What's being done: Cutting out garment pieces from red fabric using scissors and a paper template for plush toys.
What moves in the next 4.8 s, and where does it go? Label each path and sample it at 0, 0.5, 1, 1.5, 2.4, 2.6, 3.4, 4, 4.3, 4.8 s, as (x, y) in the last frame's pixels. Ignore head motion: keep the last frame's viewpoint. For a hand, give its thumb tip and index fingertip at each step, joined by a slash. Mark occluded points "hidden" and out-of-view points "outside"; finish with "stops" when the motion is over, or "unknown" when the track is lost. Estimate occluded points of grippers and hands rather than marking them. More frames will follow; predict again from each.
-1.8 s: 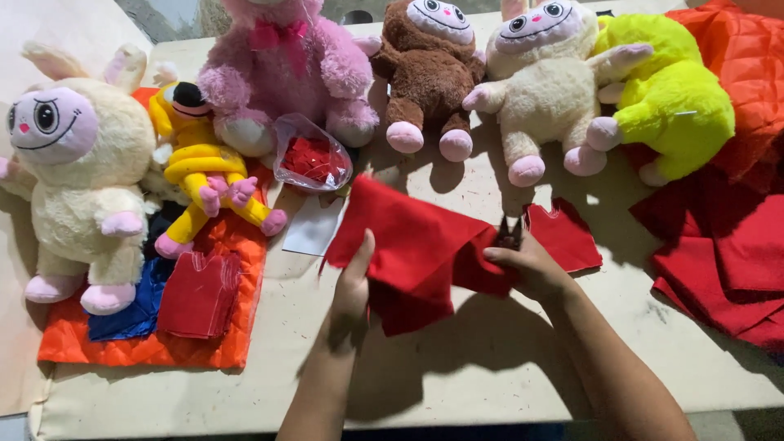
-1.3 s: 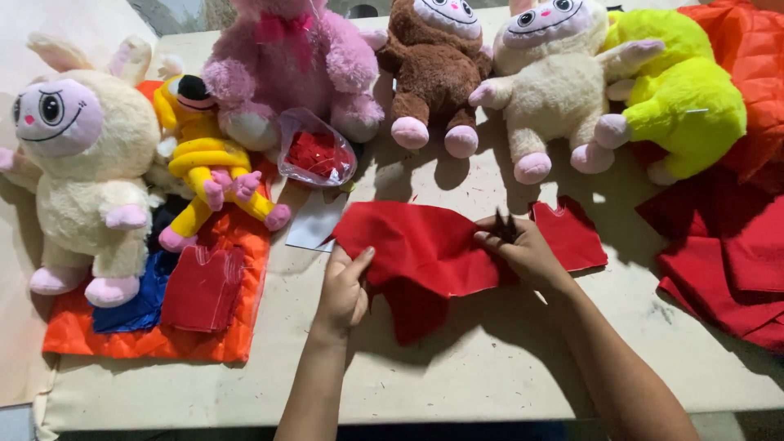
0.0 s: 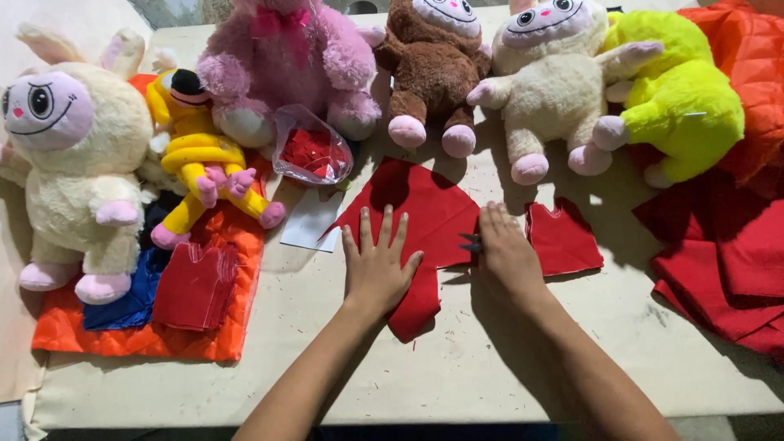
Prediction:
large red fabric scrap: (419, 233) (424, 228) (420, 240) (422, 252) (405, 287) stops
thread snips: (479, 245) (458, 265) (496, 242) (499, 240) (474, 281) (469, 305) (485, 230) (461, 209) (449, 233) (490, 200)
left hand: (422, 254)/(405, 219) (430, 289)/(424, 292) (421, 189)/(391, 189) (401, 210)/(415, 211) (375, 255)/(361, 217) (421, 277)/(403, 234) (456, 291)/(455, 234) (434, 286)/(383, 220) stops
right hand: (490, 250)/(479, 210) (457, 276)/(441, 255) (489, 259)/(502, 236) (506, 260)/(497, 243) (462, 301)/(473, 285) (476, 326)/(471, 303) (481, 246)/(484, 224) (468, 222)/(471, 218) (462, 241)/(460, 237) (491, 212)/(496, 205)

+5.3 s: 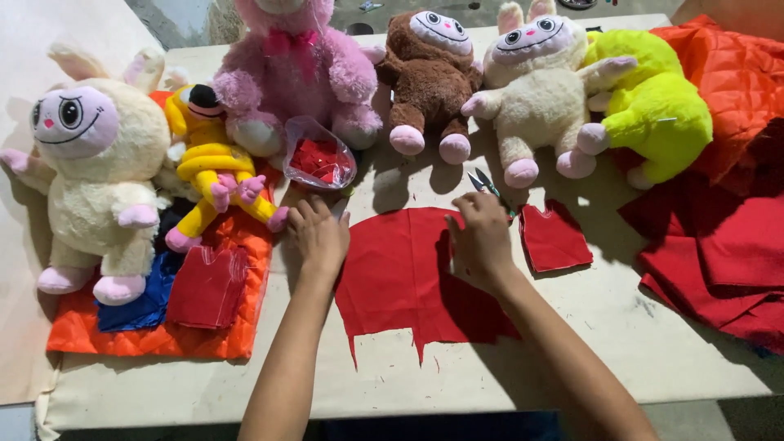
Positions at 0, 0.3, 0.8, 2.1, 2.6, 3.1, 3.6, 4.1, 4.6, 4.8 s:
white paper template: (336, 209) (333, 209) (312, 192) (430, 226) (407, 232) (409, 234) (420, 228) stops
yellow tailor's chalk: (347, 191) (347, 191) hidden (480, 208) (477, 201) (473, 194) stops
left hand: (350, 217)/(315, 198) (348, 218)/(302, 200) (313, 191)/(303, 190) (448, 258)/(424, 219) (438, 259)/(391, 231) (439, 263)/(399, 232) (423, 254)/(422, 221) (428, 252)/(425, 223) (431, 251)/(424, 223) (435, 253)/(426, 228)
right hand: (449, 215)/(454, 204) (393, 212)/(396, 205) (354, 195)/(352, 191) (484, 212)/(485, 205) (482, 238)/(485, 231) (469, 269)/(472, 267) (473, 193)/(475, 190) stops

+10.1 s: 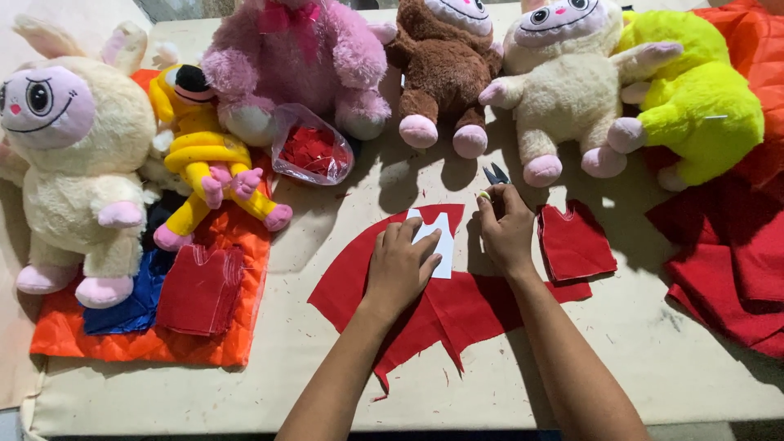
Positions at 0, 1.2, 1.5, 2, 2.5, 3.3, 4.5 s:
yellow tailor's chalk: (483, 196) (481, 198) (465, 212) (456, 226) (455, 222) (458, 204) (437, 201)
right hand: (483, 197)/(484, 193) (480, 200)/(482, 195) (466, 210)/(466, 204) (457, 228)/(459, 225) (456, 224)/(459, 222) (462, 202)/(461, 200) (443, 200)/(437, 193)

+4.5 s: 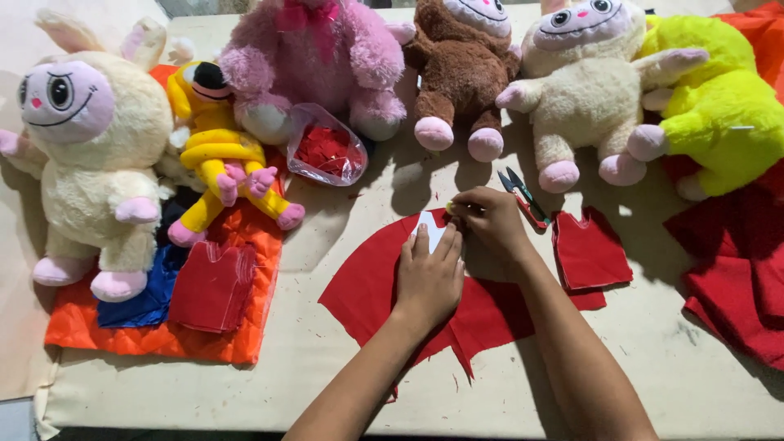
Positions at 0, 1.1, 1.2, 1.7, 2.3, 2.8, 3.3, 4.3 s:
yellow tailor's chalk: (451, 206) hidden hidden (451, 213) (440, 223) (440, 222) (440, 220) hidden
left hand: (458, 266)/(458, 239) (450, 275)/(445, 272) (451, 274)/(446, 271) (449, 276)/(444, 272) (445, 283)/(440, 276) (447, 280)/(444, 274) (438, 285)/(429, 261) (432, 284)/(424, 258)
right hand: (457, 206)/(451, 199) (454, 215)/(447, 216) (456, 208)/(449, 210) (455, 211)/(450, 214) (446, 221)/(444, 225) (449, 216)/(448, 214) (443, 224)/(449, 224) (438, 221)/(441, 219)

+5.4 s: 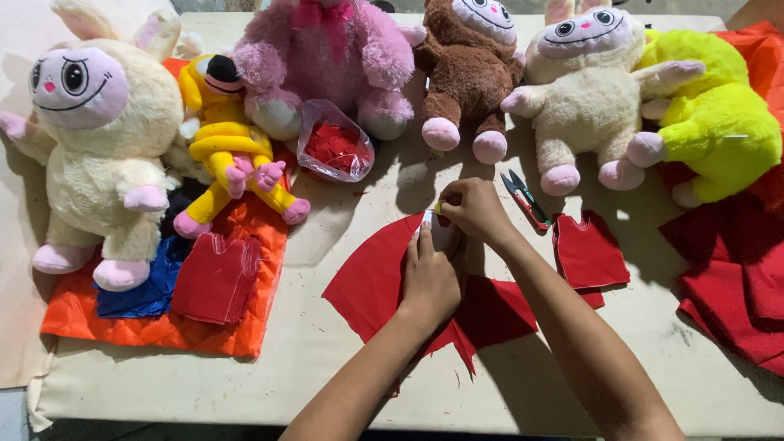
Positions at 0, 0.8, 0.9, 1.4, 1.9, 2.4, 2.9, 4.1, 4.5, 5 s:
white paper template: (437, 238) (437, 238) (437, 238) (437, 238) (437, 238) (437, 238) (437, 238) (437, 238) (437, 238) (453, 249)
yellow tailor's chalk: (437, 208) (457, 189) (458, 192) (433, 207) (455, 184) (483, 262) hidden (471, 282) (465, 280) (446, 277)
left hand: (443, 277)/(434, 269) (454, 272)/(450, 263) (457, 267)/(453, 256) (448, 279)/(442, 275) (455, 273)/(453, 259) (449, 262)/(464, 235) (452, 259)/(455, 253) (459, 252)/(454, 258) (461, 249)/(454, 262) (455, 258)/(453, 253)
right hand: (442, 206)/(440, 202) (459, 190)/(455, 180) (464, 193)/(459, 183) (440, 205)/(435, 203) (458, 187)/(458, 178) (487, 267)/(485, 259) (478, 271)/(474, 269) (481, 284)/(474, 279) (473, 284)/(467, 277) (450, 281)/(448, 274)

